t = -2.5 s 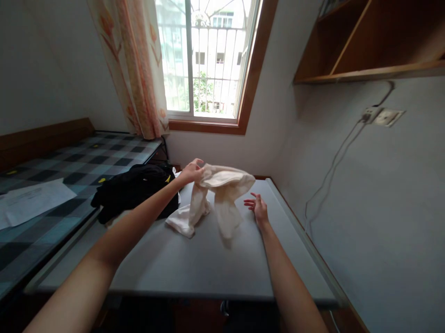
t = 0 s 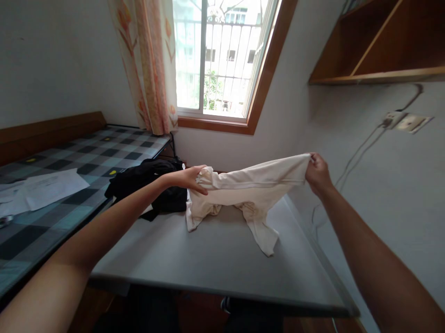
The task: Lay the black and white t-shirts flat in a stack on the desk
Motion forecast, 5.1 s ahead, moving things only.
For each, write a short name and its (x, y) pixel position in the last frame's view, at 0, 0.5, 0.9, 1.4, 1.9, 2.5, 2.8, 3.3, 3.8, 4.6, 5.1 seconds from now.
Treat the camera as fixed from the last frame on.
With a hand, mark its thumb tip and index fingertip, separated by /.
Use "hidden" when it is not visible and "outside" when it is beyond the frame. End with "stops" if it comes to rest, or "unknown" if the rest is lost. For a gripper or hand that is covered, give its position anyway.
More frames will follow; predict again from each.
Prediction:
white t-shirt: (243, 190) (231, 189) (227, 203) (250, 122) (244, 207) (244, 216) (245, 220) (246, 218) (245, 214) (250, 238) (251, 251)
right hand: (299, 158)/(299, 159) (285, 183)/(286, 190) (264, 194)/(260, 194) (311, 117)/(305, 122) (299, 242)/(306, 243) (286, 219)/(283, 211) (279, 217)/(274, 212) (266, 226)/(268, 228) (264, 240)/(260, 227) (283, 225)/(280, 237) (283, 218)/(276, 207)

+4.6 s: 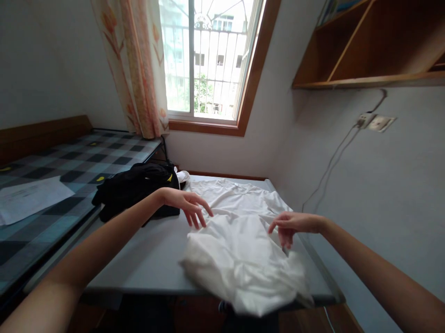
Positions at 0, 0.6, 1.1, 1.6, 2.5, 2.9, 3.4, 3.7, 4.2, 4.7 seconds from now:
white t-shirt: (242, 236) (245, 249) (247, 248) (251, 234) (242, 229) (243, 225) (248, 227) (246, 226) (238, 229) (241, 231)
left hand: (202, 209)/(207, 213) (201, 201)/(204, 196) (199, 194)/(197, 195) (202, 175)/(202, 173) (230, 190)/(223, 180) (230, 187)/(224, 177) (229, 187)/(224, 177) (229, 187)/(224, 177) (226, 182)/(222, 180) (208, 192)/(208, 186)
right hand: (273, 221)/(271, 233) (274, 215)/(267, 205) (304, 221)/(301, 221) (281, 184)/(284, 177) (252, 186)/(256, 182) (263, 180)/(266, 176) (287, 184)/(289, 185) unknown

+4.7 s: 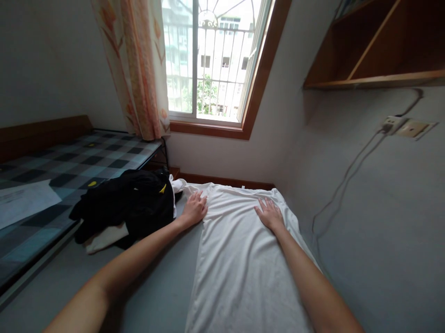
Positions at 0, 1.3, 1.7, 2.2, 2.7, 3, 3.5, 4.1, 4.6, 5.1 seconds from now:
left hand: (207, 206)/(207, 197) (210, 207)/(209, 198) (204, 195)/(199, 189) (207, 190)/(201, 182) (213, 203)/(208, 191) (208, 200)/(204, 189) (206, 197)/(204, 190) (210, 204)/(206, 192) (208, 206)/(205, 194) (207, 206)/(205, 196)
right hand: (255, 206)/(259, 199) (260, 206)/(263, 199) (261, 207)/(264, 200) (259, 206)/(263, 198) (255, 203)/(259, 196) (251, 198)/(255, 192) (258, 204)/(261, 200) (259, 210)/(263, 204) (258, 213)/(262, 207) (260, 216)/(262, 208)

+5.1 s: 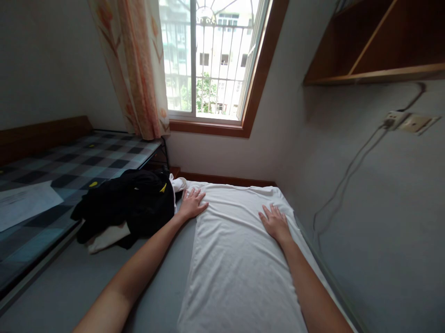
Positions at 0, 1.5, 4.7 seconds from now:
black t-shirt with white lettering: (127, 197) (127, 197) (150, 192)
left hand: (207, 204)/(205, 194) (207, 204)/(207, 196) (178, 151)/(181, 158)

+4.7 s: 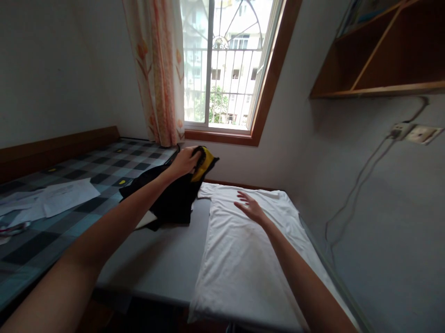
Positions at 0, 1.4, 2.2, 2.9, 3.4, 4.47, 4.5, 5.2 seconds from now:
black t-shirt with white lettering: (179, 183) (270, 228) (251, 258) (247, 233) (237, 248) (237, 252) (237, 253) (246, 245)
left hand: (201, 154)/(202, 159) (222, 189)/(227, 182) (218, 220)/(233, 210) (213, 187)/(215, 184) (206, 201)/(205, 201) (227, 228)/(242, 202) (226, 230)/(244, 206) (223, 251)/(228, 243)
right hand: (237, 204)/(237, 196) (286, 123)/(286, 116) (258, 243)/(255, 238) (281, 200)/(283, 202) (265, 251)/(259, 238) (244, 206)/(233, 197) (244, 211)/(231, 202) (301, 177)/(298, 178)

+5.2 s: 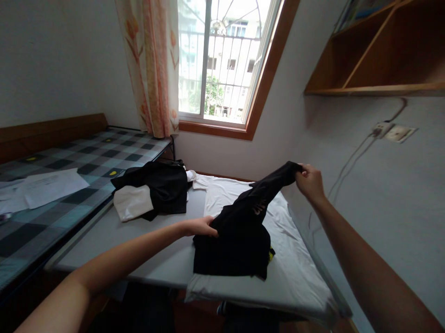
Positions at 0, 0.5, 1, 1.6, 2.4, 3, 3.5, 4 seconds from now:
black t-shirt with white lettering: (240, 231) (246, 224) (268, 149) (241, 221) (245, 210) (249, 211) (257, 177) (276, 214)
left hand: (219, 237)/(223, 230) (226, 211)/(223, 209) (222, 92)/(218, 97) (216, 221)/(210, 224) (212, 193)/(214, 186) (225, 197)/(226, 193) (234, 151)/(237, 142) (228, 135)/(230, 126)
right hand: (293, 169)/(291, 170) (320, 160)/(314, 156) (424, 84)/(414, 67) (275, 243)/(265, 221) (278, 210)/(278, 189) (284, 193)/(281, 193) (340, 158)/(344, 154) (350, 136)/(334, 129)

